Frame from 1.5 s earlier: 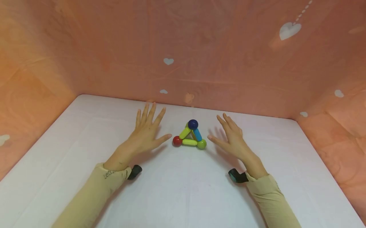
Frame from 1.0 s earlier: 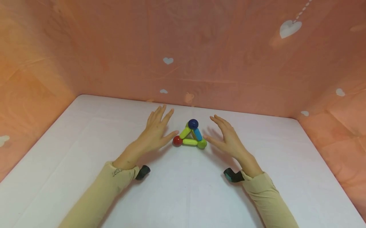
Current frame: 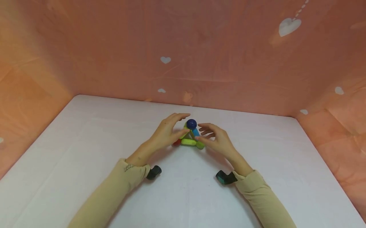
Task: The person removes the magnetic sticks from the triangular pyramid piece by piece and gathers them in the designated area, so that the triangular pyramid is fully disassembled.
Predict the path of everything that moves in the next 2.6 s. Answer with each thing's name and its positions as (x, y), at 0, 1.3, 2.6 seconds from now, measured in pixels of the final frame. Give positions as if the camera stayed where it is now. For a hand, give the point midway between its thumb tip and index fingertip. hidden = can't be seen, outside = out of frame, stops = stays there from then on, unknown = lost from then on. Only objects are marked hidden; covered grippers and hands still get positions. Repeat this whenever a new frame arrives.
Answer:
dark blue magnetic ball: (192, 124) (187, 120) (162, 122)
blue magnetic stick: (196, 133) (199, 132) (208, 135)
lime green magnetic stick: (192, 134) (191, 129) (172, 124)
lime green magnetic stick: (185, 130) (183, 132) (169, 133)
left hand: (187, 123) (188, 120) (160, 122)
right hand: (195, 132) (196, 133) (204, 136)

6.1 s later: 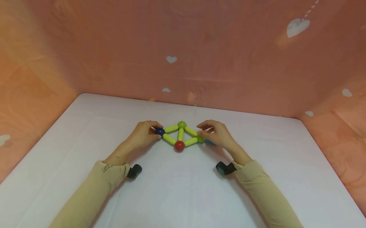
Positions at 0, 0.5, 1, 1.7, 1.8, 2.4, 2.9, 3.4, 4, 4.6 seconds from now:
right hand: (196, 130) (183, 127) (172, 127) (166, 130) (166, 130) (166, 130) (166, 130) (168, 129) (170, 126) (170, 133)

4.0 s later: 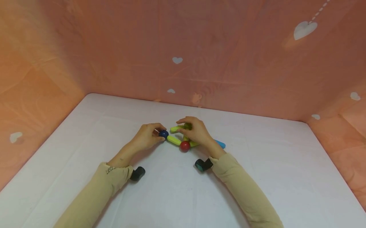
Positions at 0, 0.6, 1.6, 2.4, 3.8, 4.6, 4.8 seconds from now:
dark blue magnetic ball: (164, 134) (164, 133) (164, 134) (165, 134) (167, 119) (162, 109) (161, 112)
magnetic stick-and-ball pyramid frame: (188, 139) (188, 139) (188, 139) (188, 139) (196, 134) stops
left hand: (162, 135) (163, 134) (163, 134) (163, 133) (165, 119) (159, 108) (159, 111)
right hand: (175, 127) (175, 133) (172, 140) (172, 141) (175, 141) stops

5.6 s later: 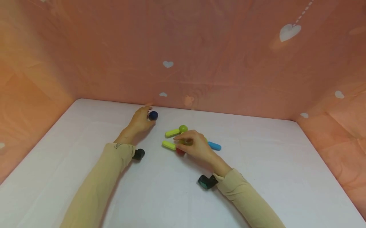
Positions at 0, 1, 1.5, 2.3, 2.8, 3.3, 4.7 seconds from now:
lime green magnetic stick: (172, 133) (172, 133) (172, 133) (173, 132) (173, 132) (172, 133) (137, 132)
left hand: (150, 114) (157, 123) (164, 131) (168, 133) (168, 133) (167, 133) (132, 131)
right hand: (173, 143) (179, 132) (179, 129) stops

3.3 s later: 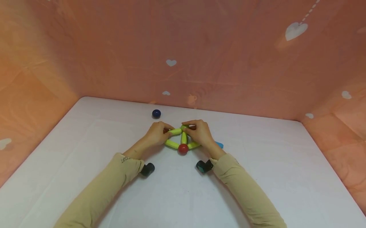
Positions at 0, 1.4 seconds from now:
lime green magnetic stick: (175, 132) (140, 130)
left hand: (170, 132) (135, 130)

